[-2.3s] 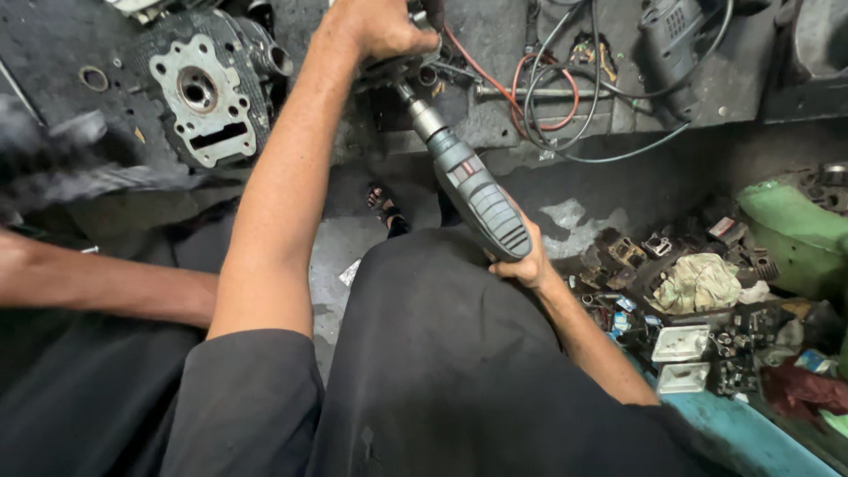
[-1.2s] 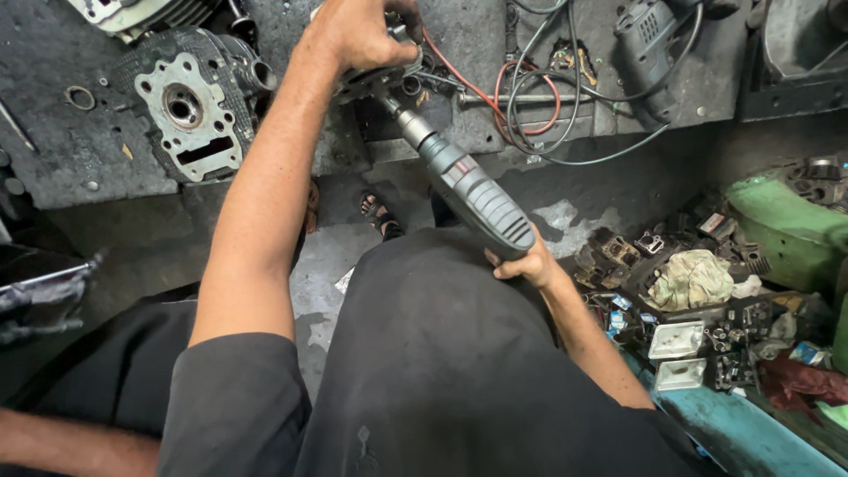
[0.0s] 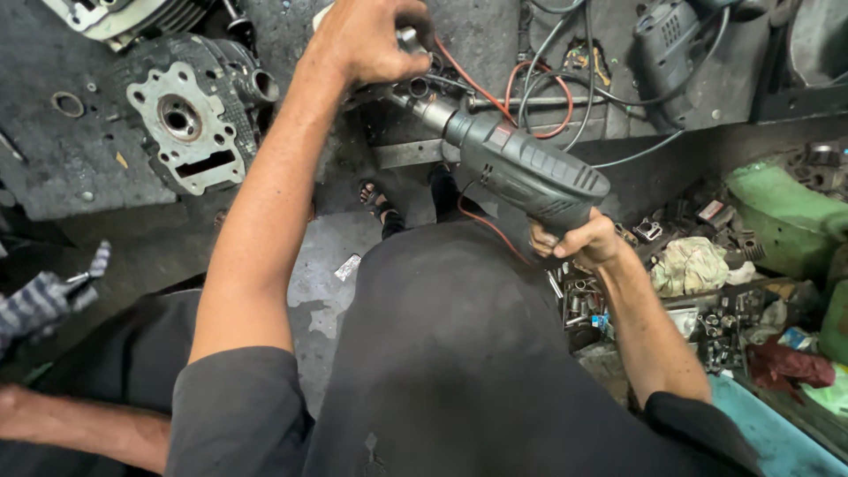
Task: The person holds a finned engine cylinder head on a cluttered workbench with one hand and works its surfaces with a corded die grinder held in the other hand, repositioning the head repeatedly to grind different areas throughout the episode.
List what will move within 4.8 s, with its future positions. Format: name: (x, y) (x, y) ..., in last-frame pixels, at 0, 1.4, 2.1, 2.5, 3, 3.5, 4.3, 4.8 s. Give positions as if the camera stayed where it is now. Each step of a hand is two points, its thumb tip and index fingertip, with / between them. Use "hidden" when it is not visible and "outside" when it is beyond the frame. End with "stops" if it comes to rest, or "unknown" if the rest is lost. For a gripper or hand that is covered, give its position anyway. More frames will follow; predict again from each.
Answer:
dark grey-green corded drill with grinding bit: (525, 168) (489, 194) (501, 179) (518, 162) (510, 189) (492, 179) (473, 202) (499, 196)
small silver finned cylinder head: (387, 69) (388, 46) (393, 49) (394, 50) (390, 44) (390, 48) (395, 54) (392, 48)
left hand: (420, 65)/(425, 34) outside outside outside outside outside outside outside
right hand: (568, 254)/(542, 232) (510, 272)/(510, 209) (541, 262)/(527, 174) (556, 246)/(540, 201) (520, 269)/(514, 227) (509, 262)/(497, 227) (506, 260)/(508, 183) (516, 271)/(524, 202)

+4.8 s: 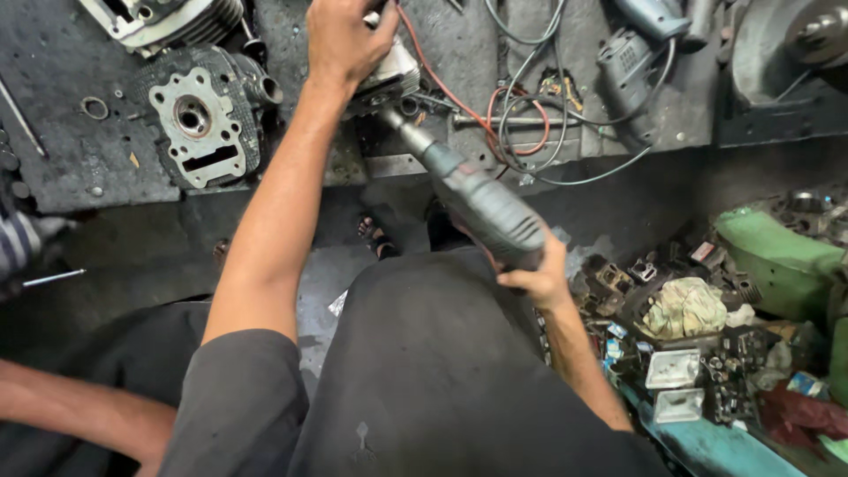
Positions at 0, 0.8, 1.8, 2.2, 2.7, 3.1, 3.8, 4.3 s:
dark grey-green corded drill with grinding bit: (482, 203) (573, 159) (494, 105) (454, 58) (466, 125) (491, 157) (488, 115) (418, 12)
small silver finned cylinder head: (387, 73) (348, 29) (369, 37) (368, 34) (364, 32) (368, 35) (372, 38) (370, 29)
left hand: (397, 5)/outside outside outside (333, 8)/outside (340, 24)/(334, 10) (315, 11)/(319, 1) (304, 17)/(333, 4) (303, 7)/outside
right hand: (499, 274)/(506, 209) (586, 239)/(585, 197) (554, 183)/(528, 75) (533, 87)/outside (530, 175)/(480, 65) (536, 223)/(539, 137) (550, 171)/(527, 82) outside

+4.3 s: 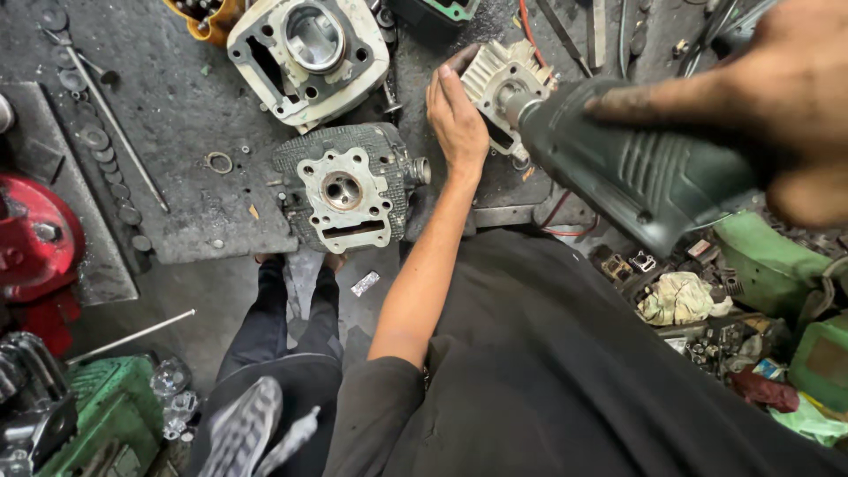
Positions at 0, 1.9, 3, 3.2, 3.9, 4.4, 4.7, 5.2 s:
dark grey-green corded drill with grinding bit: (629, 152) (624, 227) (720, 177) (718, 143) (627, 251) (582, 298) (544, 295) (579, 264)
small silver finned cylinder head: (509, 95) hidden (498, 127) (499, 126) (484, 133) (488, 130) stops
right hand: (786, 157)/(618, 97) (654, 298)/(644, 251) (845, 193)/(732, 107) (810, 224)/(721, 138) (667, 320)/(669, 240) (609, 343)/(626, 294) (562, 338)/(583, 295) (592, 325)/(616, 261)

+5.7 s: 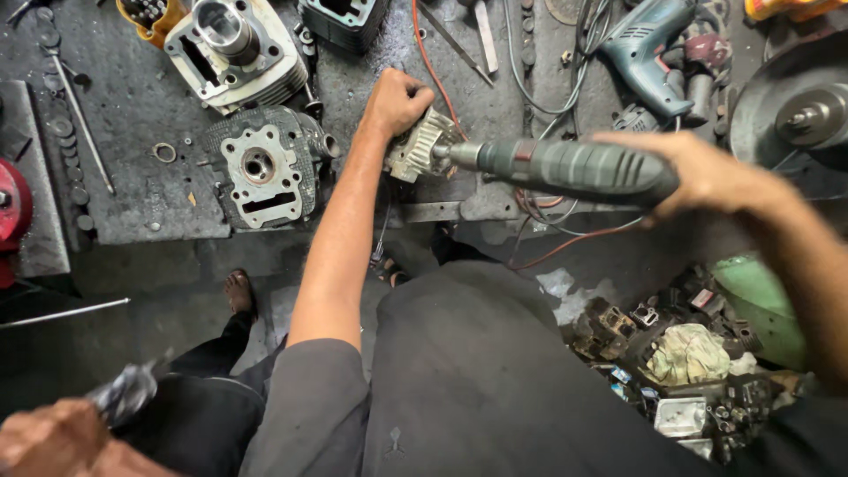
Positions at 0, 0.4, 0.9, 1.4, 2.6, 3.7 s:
dark grey-green corded drill with grinding bit: (572, 170) (608, 119) (545, 255) (507, 276) (504, 279) (565, 195)
right hand: (656, 225)/(599, 143) (695, 176)/(658, 148) (556, 324)/(555, 271) (505, 332)/(515, 281) (572, 347)/(532, 248) (622, 261)/(591, 189)

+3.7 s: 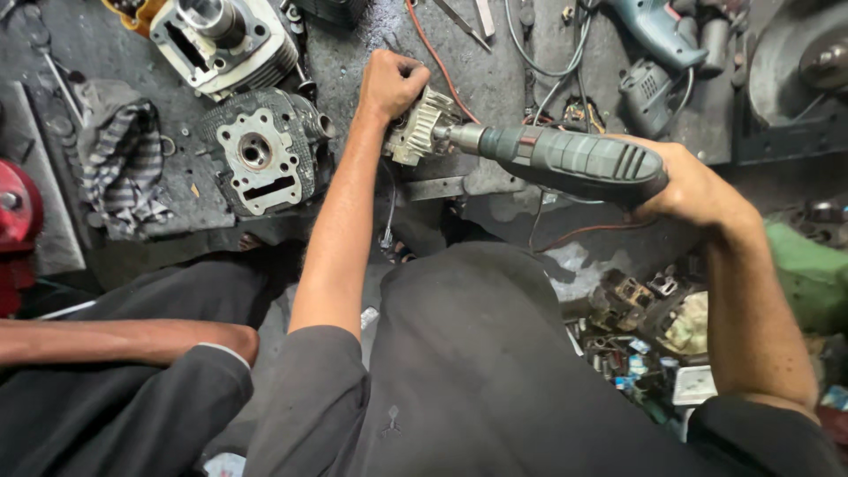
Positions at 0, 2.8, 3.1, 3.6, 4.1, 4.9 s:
dark grey-green corded drill with grinding bit: (570, 162) (535, 229) (575, 99) (575, 179) (533, 238) (598, 118)
right hand: (632, 226)/(598, 154) (590, 306)/(576, 199) (688, 161)/(624, 71) (618, 244)/(600, 170) (559, 307)/(566, 234) (665, 174)/(637, 134)

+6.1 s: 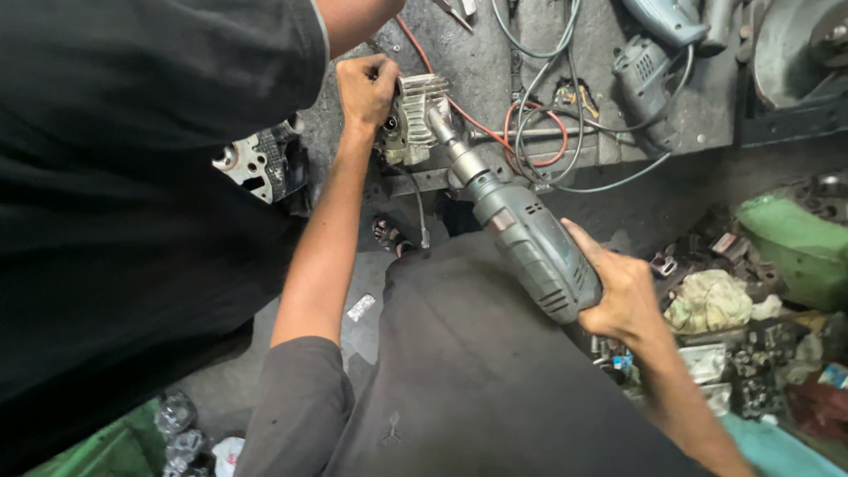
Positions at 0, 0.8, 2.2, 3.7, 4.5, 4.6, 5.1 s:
dark grey-green corded drill with grinding bit: (529, 246) (582, 53) (597, 219) (635, 172) (637, 111) (621, 155) (601, 257)
left hand: (391, 62)/(393, 72) (394, 55)/(392, 66) (393, 65)/(398, 74) (404, 76)/(405, 79) (395, 62)/(396, 74) (402, 67)/(399, 82) (399, 57)/(393, 71)
right hand: (571, 296)/(564, 217) (715, 69)/(638, 17) (617, 297)/(614, 240) (697, 232)/(677, 174) (723, 173)/(689, 134) (690, 224)/(666, 177) (610, 335)/(615, 290)

